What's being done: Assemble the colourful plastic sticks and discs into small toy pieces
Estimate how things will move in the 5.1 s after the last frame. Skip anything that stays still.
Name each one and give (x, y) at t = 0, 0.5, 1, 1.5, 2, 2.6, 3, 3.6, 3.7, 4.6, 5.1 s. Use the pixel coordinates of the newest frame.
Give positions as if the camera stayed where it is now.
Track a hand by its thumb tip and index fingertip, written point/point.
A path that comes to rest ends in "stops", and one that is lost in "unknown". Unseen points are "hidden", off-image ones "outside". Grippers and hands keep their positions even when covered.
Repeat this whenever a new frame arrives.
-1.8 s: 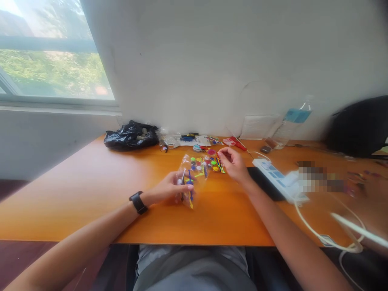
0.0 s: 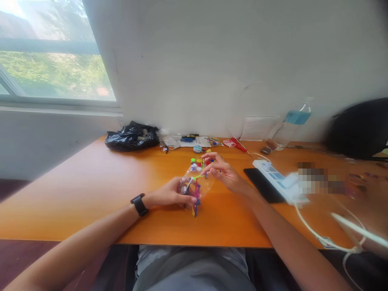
clear plastic bag of toy pieces: (196, 190) (189, 179) (184, 173) (193, 187) (194, 192) (191, 185) (190, 186) (198, 176) (200, 177) (202, 183) (202, 184)
red stick-and-disc toy: (196, 188) (192, 181) (185, 173) (193, 187) (195, 192) hidden hidden hidden hidden hidden hidden
green stick-and-disc toy: hidden hidden hidden (217, 159) (202, 176) (195, 183) (189, 185) (198, 177) (199, 178) (202, 182) (202, 182)
left hand: (198, 202)/(201, 194) (193, 186)/(195, 178) (189, 175)/(189, 172) (197, 194)/(197, 191) (199, 202)/(201, 196) (198, 194)/(199, 187) (196, 188)/(199, 182) (199, 189)/(199, 186) (199, 191)/(200, 187) (195, 183)/(195, 184) (195, 183)/(193, 186)
right hand: (210, 170)/(204, 178) (208, 166)/(203, 165) (198, 177)/(197, 180) (224, 150)/(223, 146) (205, 167)/(206, 164) (213, 161)/(204, 158) (198, 183)/(196, 175) (205, 167)/(204, 168) (203, 168)/(202, 167) (206, 164)/(204, 169) (206, 164)/(205, 168)

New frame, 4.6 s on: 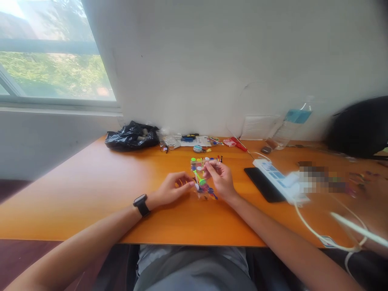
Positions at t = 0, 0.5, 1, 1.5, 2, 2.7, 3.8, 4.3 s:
clear plastic bag of toy pieces: (202, 183) (203, 183) (202, 183) (202, 184) (203, 184) (201, 184) (198, 189) (195, 198)
green stick-and-disc toy: (202, 182) (202, 181) (201, 182) (201, 182) (201, 182) (202, 178) (199, 184) (194, 193)
left hand: (195, 183)/(195, 183) (195, 183)/(194, 185) (194, 183)/(193, 185) (196, 186)/(192, 188) (195, 185)/(191, 189) (196, 182)/(193, 186) (196, 183)/(190, 187) (191, 175)/(190, 180)
right hand: (206, 163)/(204, 168) (206, 163)/(205, 168) (205, 163)/(203, 170) (206, 162)/(204, 168) (206, 162)/(203, 169) (200, 167)/(200, 169) (198, 170)/(197, 173) (197, 171)/(197, 173)

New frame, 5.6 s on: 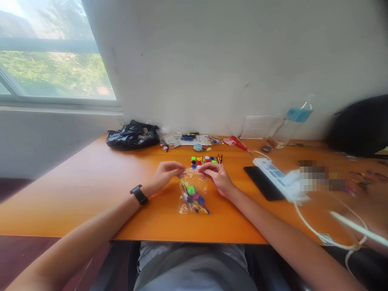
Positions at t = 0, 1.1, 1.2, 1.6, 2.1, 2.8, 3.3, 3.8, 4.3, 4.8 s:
clear plastic bag of toy pieces: (193, 194) (196, 198) (195, 202) (192, 196) (193, 194) (195, 195) (192, 196) (193, 199) (194, 194) (193, 189)
left hand: (185, 170)/(185, 170) (192, 176)/(190, 177) (193, 176)/(190, 177) (189, 173)/(186, 173) (188, 171)/(186, 173) (188, 174)/(190, 173) (190, 175)/(190, 173) (192, 177)/(190, 179) (189, 176)/(185, 176) (186, 172)/(187, 171)
right hand: (201, 169)/(200, 170) (194, 176)/(194, 175) (193, 176)/(194, 178) (197, 171)/(195, 171) (198, 171)/(199, 170) (198, 174)/(193, 170) (196, 173)/(192, 173) (193, 178)/(192, 180) (198, 171)/(197, 172) (202, 170)/(197, 168)

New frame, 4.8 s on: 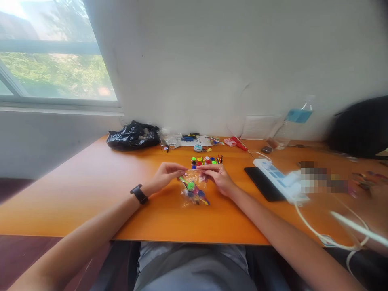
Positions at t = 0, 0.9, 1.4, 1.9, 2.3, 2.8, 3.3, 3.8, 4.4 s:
clear plastic bag of toy pieces: (193, 189) (193, 198) (195, 190) (192, 187) (192, 188) (192, 195) (196, 191) stops
left hand: (187, 172)/(187, 172) (193, 178)/(192, 179) (188, 173)/(189, 172) (184, 170)/(187, 170) (188, 172)/(188, 171) (192, 177)/(193, 177) (188, 177)/(186, 178) (187, 177)/(187, 178) (187, 175)/(182, 179)
right hand: (202, 171)/(197, 169) (193, 178)/(192, 182) (200, 173)/(195, 170) (201, 171)/(198, 169) (201, 171)/(198, 172) (193, 177)/(193, 182) (197, 175)/(195, 178) (198, 177)/(198, 178) (201, 174)/(202, 176)

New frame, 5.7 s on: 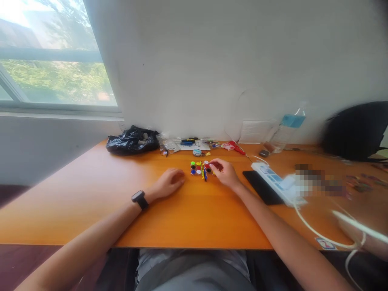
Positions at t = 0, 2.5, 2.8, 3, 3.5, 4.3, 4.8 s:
left hand: (185, 180)/(186, 176) (200, 185)/(201, 186) (203, 189)/(207, 188) (203, 194)/(208, 191) (204, 198)/(206, 193) stops

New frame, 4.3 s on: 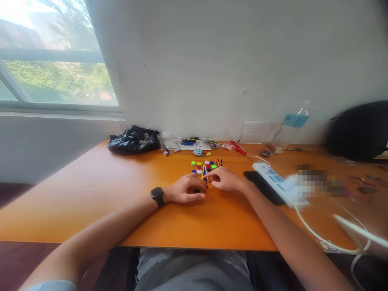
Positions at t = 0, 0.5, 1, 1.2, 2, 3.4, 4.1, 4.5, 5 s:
left hand: (205, 198)/(207, 195) (206, 201)/(209, 195) (206, 201)/(209, 195) (205, 203)/(208, 197) (195, 188)/(200, 190) (200, 184)/(195, 189) (197, 192)/(199, 191) (197, 192)/(199, 192) (197, 192)/(196, 196)
right hand: (216, 183)/(203, 178) (215, 183)/(202, 176) (215, 180)/(208, 181) (215, 182)/(207, 181) (210, 186)/(204, 188) (199, 184)/(198, 182) (197, 187)/(197, 186) stops

